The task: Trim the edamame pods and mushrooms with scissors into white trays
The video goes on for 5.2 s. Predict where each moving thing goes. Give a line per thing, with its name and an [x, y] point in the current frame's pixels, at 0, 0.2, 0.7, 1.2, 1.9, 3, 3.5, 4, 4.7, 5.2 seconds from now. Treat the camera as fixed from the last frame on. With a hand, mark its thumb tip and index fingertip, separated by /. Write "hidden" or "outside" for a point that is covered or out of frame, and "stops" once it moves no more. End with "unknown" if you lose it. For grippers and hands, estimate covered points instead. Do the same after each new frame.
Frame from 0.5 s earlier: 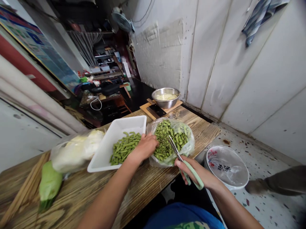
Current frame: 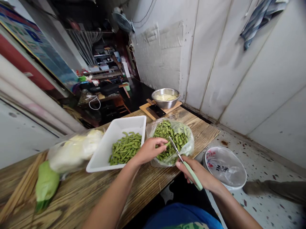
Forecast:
green edamame pod: [166, 144] [167, 145] [167, 146] [165, 144] [167, 145] [169, 151] hidden hidden hidden hidden
green edamame pod: hidden hidden hidden hidden hidden hidden hidden hidden [164, 141] [166, 146]
left hand: [166, 146]/[168, 144] [168, 147]/[168, 147] [168, 147]/[167, 147] [166, 140]/[163, 143] [168, 142]/[163, 144] [170, 147]/[167, 148] [134, 139]/[135, 136] [155, 142]/[154, 145] [163, 141]/[164, 141] [167, 147]/[169, 147]
right hand: [174, 162]/[181, 170] [174, 164]/[181, 171] [172, 165]/[181, 172] [174, 161]/[178, 170] [173, 162]/[179, 171] [172, 166]/[181, 172] [180, 157]/[176, 167] [178, 158]/[175, 168] [173, 164]/[181, 172] [172, 166]/[182, 172]

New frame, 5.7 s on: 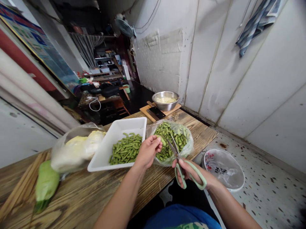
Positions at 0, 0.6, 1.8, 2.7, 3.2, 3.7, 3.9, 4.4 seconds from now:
green edamame pod: [162, 141] [168, 145] hidden hidden hidden hidden hidden hidden
green edamame pod: hidden hidden hidden [162, 143] [166, 147] [137, 140] hidden hidden
left hand: [163, 138]/[162, 139] [170, 147]/[167, 146] [158, 143]/[161, 145] [164, 144]/[163, 142] [168, 145]/[163, 146] [140, 141]/[138, 138] [144, 141]/[148, 139] [162, 147]/[163, 151]
right hand: [179, 158]/[173, 168] [175, 159]/[175, 168] [177, 159]/[177, 168] [174, 161]/[177, 169] [172, 160]/[171, 169] [174, 159]/[172, 169] [178, 157]/[172, 166] [176, 159]/[177, 169]

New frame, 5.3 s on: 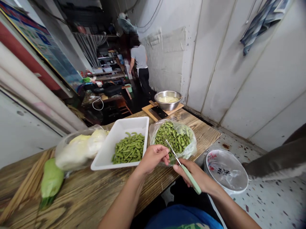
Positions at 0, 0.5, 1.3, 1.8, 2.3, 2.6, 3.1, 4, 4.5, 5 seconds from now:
green edamame pod: hidden hidden hidden hidden hidden hidden [167, 147] [161, 143] [167, 148] hidden
left hand: [173, 150]/[169, 154] [172, 152]/[168, 155] [171, 150]/[164, 150] [172, 151]/[166, 151] [153, 147]/[156, 150] [163, 155]/[159, 158] [167, 148]/[167, 148] [167, 143]/[161, 145] [171, 146]/[165, 148] [136, 142]/[135, 135]
right hand: [173, 165]/[179, 173] [172, 167]/[181, 174] [176, 162]/[172, 170] [173, 163]/[178, 172] [178, 158]/[176, 167] [177, 162]/[178, 170] [174, 162]/[181, 172] [177, 160]/[176, 171] [174, 162]/[175, 171] [180, 160]/[176, 168]

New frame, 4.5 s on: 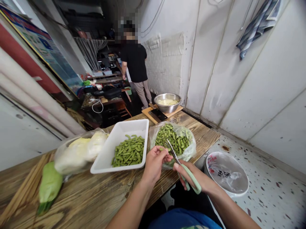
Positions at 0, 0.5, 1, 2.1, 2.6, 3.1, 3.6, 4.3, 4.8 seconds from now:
green edamame pod: hidden hidden hidden [168, 153] [168, 149] [160, 147] hidden hidden hidden
left hand: [171, 148]/[165, 150] [136, 144]/[135, 138] [155, 141]/[159, 144] [173, 148]/[169, 152] [170, 147]/[165, 149] [159, 144]/[157, 145] [159, 150]/[157, 152] [169, 149]/[168, 148] [171, 150]/[168, 149]
right hand: [174, 164]/[176, 174] [180, 162]/[176, 170] [179, 162]/[176, 171] [172, 164]/[178, 174] [175, 164]/[173, 173] [175, 162]/[175, 172] [178, 161]/[173, 170] [173, 166]/[180, 175] [172, 165]/[179, 173]

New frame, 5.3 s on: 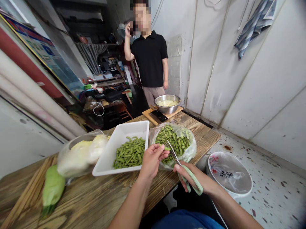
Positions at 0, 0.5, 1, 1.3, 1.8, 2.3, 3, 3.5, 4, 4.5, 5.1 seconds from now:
green edamame pod: [167, 149] [147, 143] hidden hidden hidden hidden hidden hidden hidden hidden hidden
green edamame pod: hidden hidden hidden [166, 150] [167, 152] [165, 145] [164, 153] [168, 157] hidden hidden hidden
left hand: [166, 144]/[162, 146] [147, 141]/[145, 140] [158, 153]/[157, 156] [165, 152]/[167, 150] [168, 153]/[168, 152] [165, 146]/[166, 143] [166, 146]/[165, 154] [172, 151]/[168, 161] [147, 143]/[148, 139] [165, 142]/[167, 142] [171, 149]/[170, 153]
right hand: [175, 165]/[175, 175] [176, 163]/[177, 173] [177, 164]/[178, 173] [175, 166]/[180, 175] [175, 169]/[182, 178] [178, 164]/[179, 175] [172, 167]/[178, 176] [171, 171]/[180, 178] [181, 160]/[174, 170] [178, 161]/[182, 170] [173, 167]/[182, 174]

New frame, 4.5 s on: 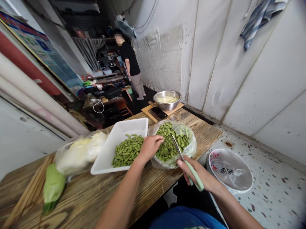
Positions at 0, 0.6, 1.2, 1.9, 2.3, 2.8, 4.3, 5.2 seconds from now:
left hand: [164, 141]/[167, 141] [170, 148]/[169, 152] [167, 146]/[164, 147] [169, 149]/[164, 151] [145, 140]/[147, 135] [162, 140]/[164, 139] [167, 149]/[167, 151] [141, 144]/[142, 141]
right hand: [177, 161]/[181, 170] [172, 167]/[181, 174] [175, 161]/[174, 172] [175, 164]/[177, 175] [179, 160]/[174, 170] [178, 163]/[178, 172] [174, 167]/[180, 175] [181, 163]/[176, 173]

